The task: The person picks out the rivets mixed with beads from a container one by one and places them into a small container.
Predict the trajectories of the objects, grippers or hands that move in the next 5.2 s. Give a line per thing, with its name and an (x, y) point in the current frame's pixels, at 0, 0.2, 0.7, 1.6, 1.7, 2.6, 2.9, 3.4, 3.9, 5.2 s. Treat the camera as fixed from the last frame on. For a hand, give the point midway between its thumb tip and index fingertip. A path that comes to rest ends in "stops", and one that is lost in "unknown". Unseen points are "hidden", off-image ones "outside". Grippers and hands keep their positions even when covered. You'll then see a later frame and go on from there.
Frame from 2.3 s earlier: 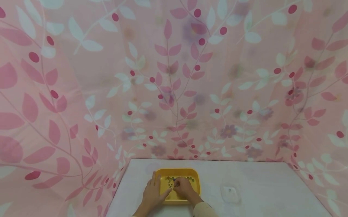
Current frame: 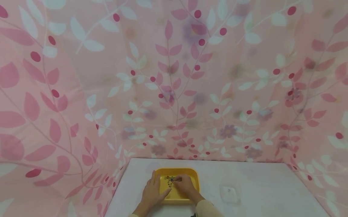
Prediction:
small metal rivet: (172, 181) (172, 180) (174, 178) (182, 179) (183, 177) (195, 174) (198, 176) (203, 175) (208, 177) (226, 180)
right hand: (172, 183) (172, 182) (173, 180) (181, 181) (182, 178) (194, 177) (197, 177) (203, 177) (206, 179) (225, 180)

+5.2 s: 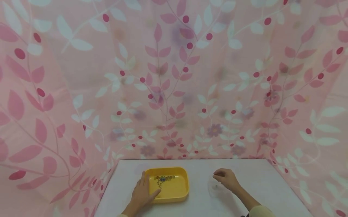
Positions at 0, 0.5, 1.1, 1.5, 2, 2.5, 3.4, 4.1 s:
small metal rivet: (213, 176) (217, 180) (218, 181) (218, 182) (217, 183) (217, 183) (217, 182) hidden
right hand: (212, 176) (217, 181) (218, 181) (217, 182) (217, 183) (217, 184) (217, 181) (224, 173)

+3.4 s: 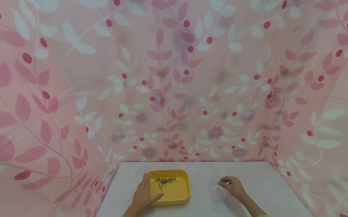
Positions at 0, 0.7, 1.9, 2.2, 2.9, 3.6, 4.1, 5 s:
right hand: (219, 183) (225, 175) (229, 182) (227, 180) (216, 176) (207, 176) (202, 175) (194, 174)

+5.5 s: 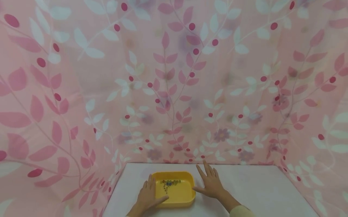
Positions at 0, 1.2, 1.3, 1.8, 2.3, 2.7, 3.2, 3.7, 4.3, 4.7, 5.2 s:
right hand: (194, 178) (181, 181) (179, 182) (171, 182) (167, 185) (166, 190) (166, 192) (166, 193) (164, 192) (165, 194) (166, 195)

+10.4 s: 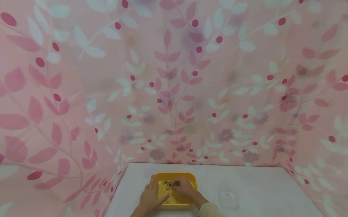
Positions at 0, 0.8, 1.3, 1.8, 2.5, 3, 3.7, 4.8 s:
small metal rivet: (171, 188) (187, 183) (201, 182) (212, 180) (225, 182) (230, 186) (231, 190) (228, 192)
right hand: (170, 190) (184, 185) (200, 183) (211, 181) (224, 183) (230, 186) (230, 192) (229, 193)

